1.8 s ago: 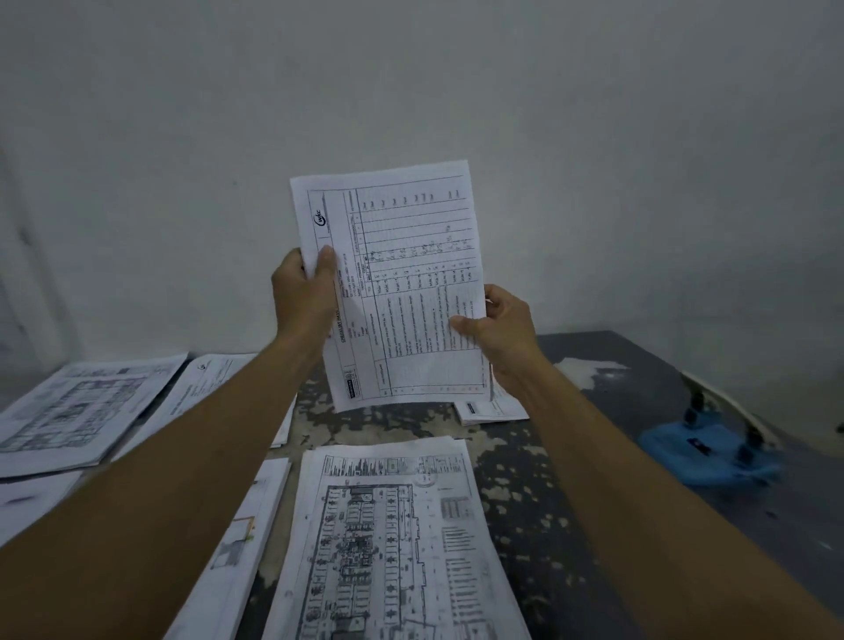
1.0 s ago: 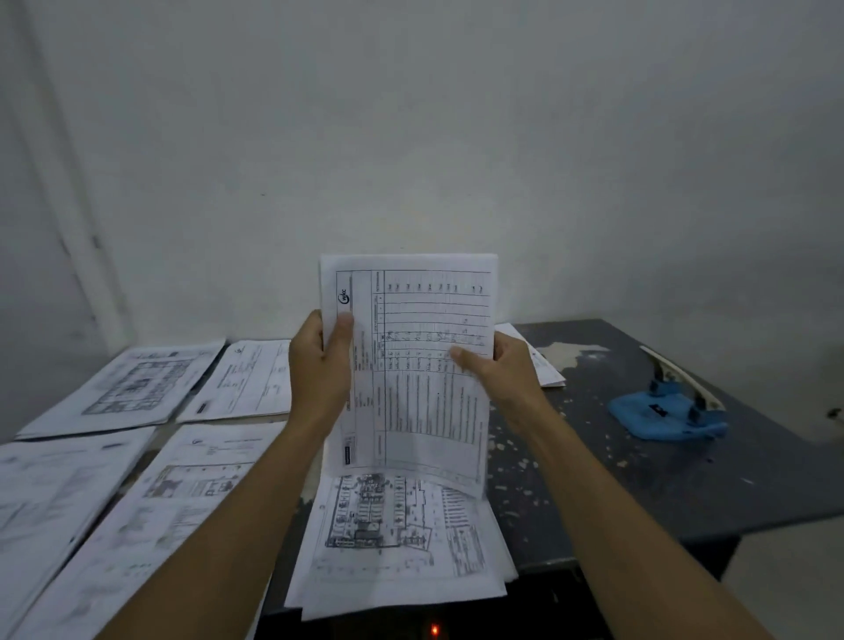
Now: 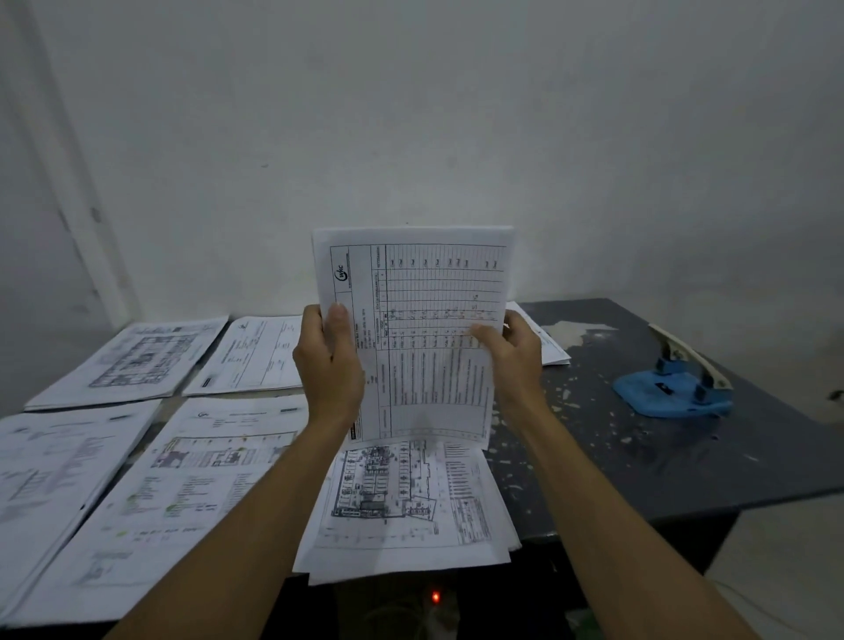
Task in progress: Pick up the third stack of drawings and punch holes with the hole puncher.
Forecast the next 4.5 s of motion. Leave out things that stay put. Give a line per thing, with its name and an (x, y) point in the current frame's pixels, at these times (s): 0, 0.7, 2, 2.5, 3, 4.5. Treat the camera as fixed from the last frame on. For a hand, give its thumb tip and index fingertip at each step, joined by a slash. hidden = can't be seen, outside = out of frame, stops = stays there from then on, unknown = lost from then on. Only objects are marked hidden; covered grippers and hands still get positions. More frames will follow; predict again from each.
stack of printed table forms: (415, 337) (412, 336) (438, 306) (513, 327) (570, 366) (633, 408)
blue hole puncher: (674, 387) (674, 387) (674, 387) (674, 387) (674, 387) (697, 379)
left hand: (337, 305)/(346, 329) (336, 306)/(347, 329) (359, 253)/(366, 289) (443, 269)/(441, 304) (509, 310)/(520, 333) (563, 360)/(568, 371)
right hand: (471, 326)/(473, 315) (481, 236)/(476, 175) (498, 292)/(489, 290) (568, 290)/(566, 285) (665, 310)/(653, 315) (654, 335)/(644, 349)

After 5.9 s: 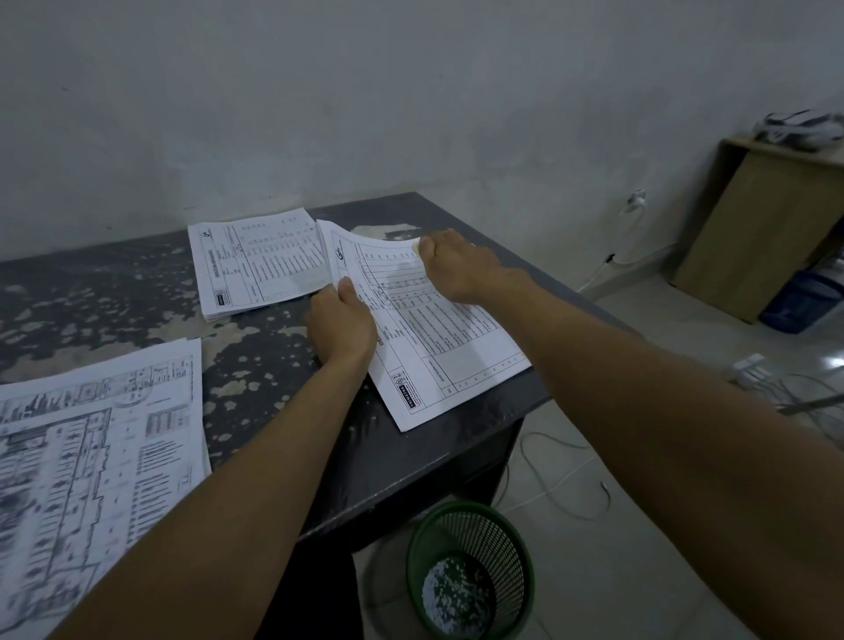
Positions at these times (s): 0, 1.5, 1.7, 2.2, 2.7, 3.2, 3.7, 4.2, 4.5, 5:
stack of printed table forms: (419, 323) (414, 317) (413, 317) (291, 284) outside outside (16, 289) outside stops
left hand: (337, 275)/(354, 304) (336, 280)/(345, 295) (332, 280)/(345, 297) (214, 228)/(242, 268) outside outside (5, 250)/outside outside outside outside
right hand: (429, 247)/(425, 258) (424, 218)/(441, 243) (428, 220)/(441, 241) (393, 209)/(400, 216) (198, 238)/(213, 254) (130, 254)/(138, 260) (149, 264)/(156, 261) (96, 272)/(100, 260) outside outside

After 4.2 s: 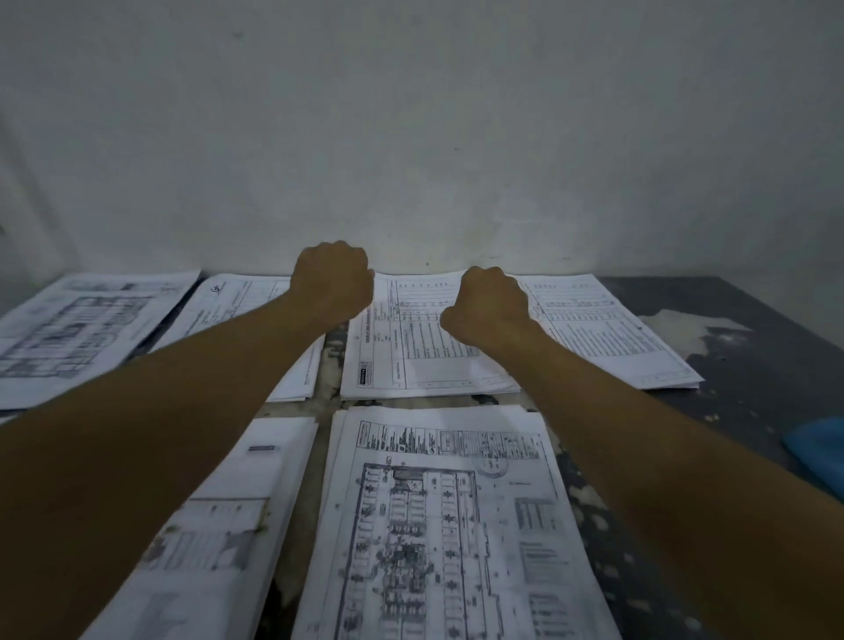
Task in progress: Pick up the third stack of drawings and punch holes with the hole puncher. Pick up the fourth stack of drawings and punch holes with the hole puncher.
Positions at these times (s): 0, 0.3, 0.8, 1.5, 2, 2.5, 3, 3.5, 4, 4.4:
stack of highlighted floor plan checklists: (211, 534) (211, 534) (211, 534) (223, 517) (227, 519) (225, 481) (159, 341) (169, 350) (158, 338) (180, 354)
left hand: (368, 264)/(346, 282) (329, 272)/(298, 297) (141, 474)/(105, 475) (132, 587)/(84, 519) (137, 581)/(85, 516) (116, 584)/(38, 442) outside outside outside outside
right hand: (452, 314)/(467, 308) (412, 327)/(432, 326) (288, 462)/(312, 465) (213, 501)/(278, 447) (209, 512)/(217, 503) (191, 494)/(191, 478) (58, 346)/(68, 290) (8, 365)/(34, 327) (13, 351)/(9, 314) (86, 399)/(91, 399)

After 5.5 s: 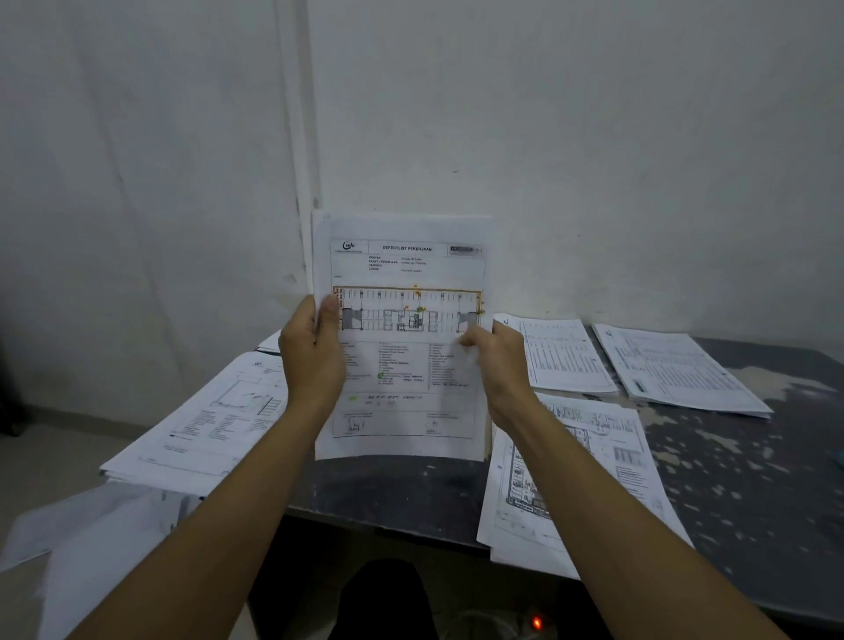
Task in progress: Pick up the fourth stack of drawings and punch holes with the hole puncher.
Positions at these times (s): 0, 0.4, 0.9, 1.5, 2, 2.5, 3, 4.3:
stack of highlighted floor plan checklists: (402, 337) (421, 332) (457, 311) (578, 289) (797, 348) (798, 381) (809, 378) (827, 381)
left hand: (328, 295)/(337, 316) (345, 272)/(352, 299) (379, 261)/(388, 292) (504, 245)/(504, 285) (706, 290)/(713, 320) (721, 325)/(737, 342) (721, 328)/(730, 348) (751, 310)/(752, 341)
right hand: (461, 334)/(457, 337) (488, 303)/(471, 300) (549, 280)/(518, 291) (666, 324)/(651, 341) outside outside outside outside

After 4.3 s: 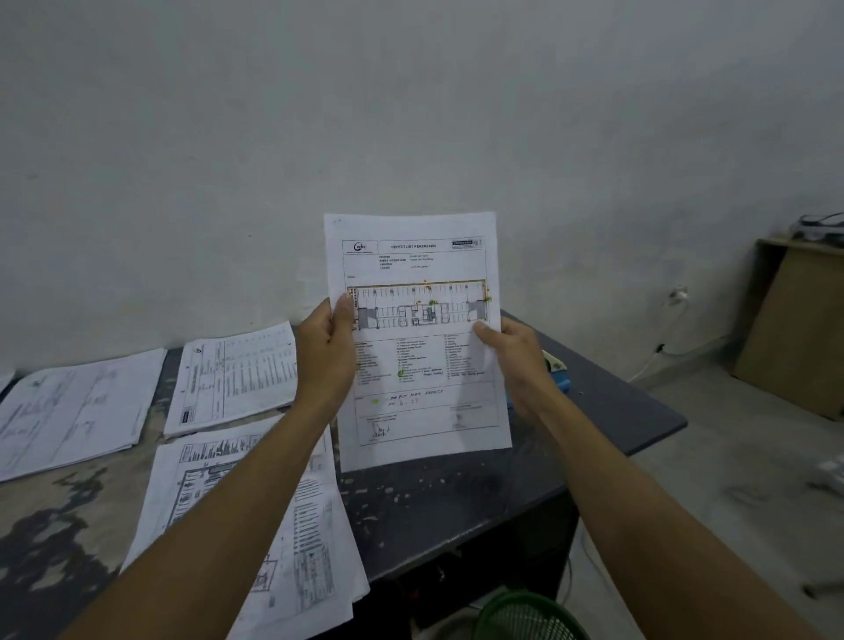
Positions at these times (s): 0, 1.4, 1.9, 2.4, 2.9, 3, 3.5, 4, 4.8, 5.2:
stack of highlighted floor plan checklists: (418, 339) (480, 393) (491, 407) (490, 405) (488, 405) (488, 404) (483, 405) stops
blue hole puncher: (557, 375) (537, 368) (536, 364) (534, 364) (535, 366) (534, 366) (538, 364) (542, 363) (551, 365) (540, 367)
left hand: (345, 295)/(361, 321) (416, 357)/(422, 359) (423, 376)/(431, 377) (422, 375)/(427, 378) (422, 372)/(431, 376) (422, 371)/(432, 375) (424, 368)/(434, 378) (425, 368)/(436, 384) (425, 365)/(436, 384) (416, 372)/(427, 381)
right hand: (478, 323)/(467, 322) (500, 318)/(497, 339) (496, 319)/(493, 335) (496, 321)/(491, 339) (498, 326)/(498, 342) (497, 325)/(498, 342) (490, 333)/(483, 345) (490, 357)/(488, 349) (483, 330)/(490, 331) (491, 317)/(498, 330)

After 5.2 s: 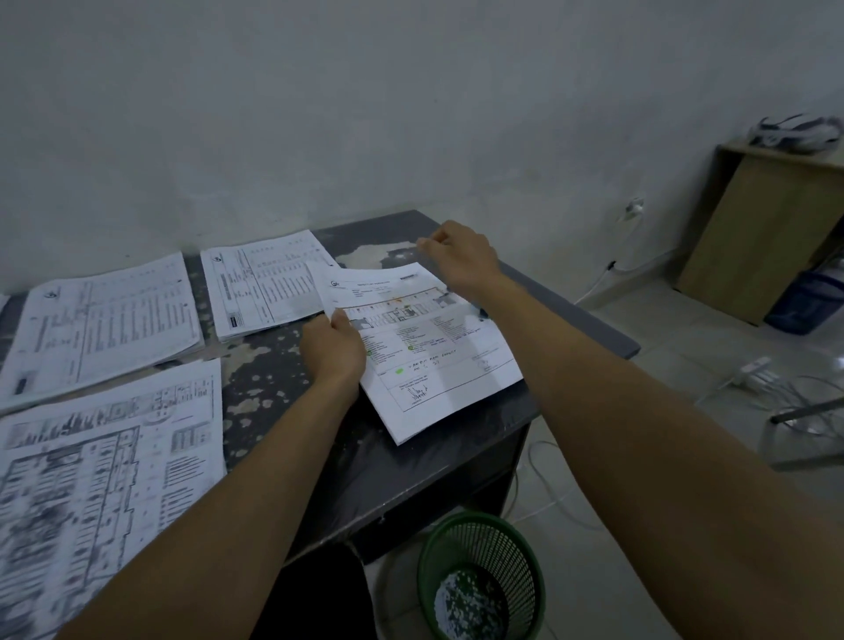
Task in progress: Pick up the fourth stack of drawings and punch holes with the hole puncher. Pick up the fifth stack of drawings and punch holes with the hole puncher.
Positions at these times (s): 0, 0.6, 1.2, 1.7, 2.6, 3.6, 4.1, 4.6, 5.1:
stack of highlighted floor plan checklists: (419, 344) (315, 341) outside outside outside outside stops
left hand: (333, 310)/(347, 319) (200, 298)/(224, 330) outside outside outside outside outside outside outside
right hand: (422, 236)/(432, 253) (373, 228)/(367, 219) (8, 356)/(24, 367) outside outside outside outside outside outside

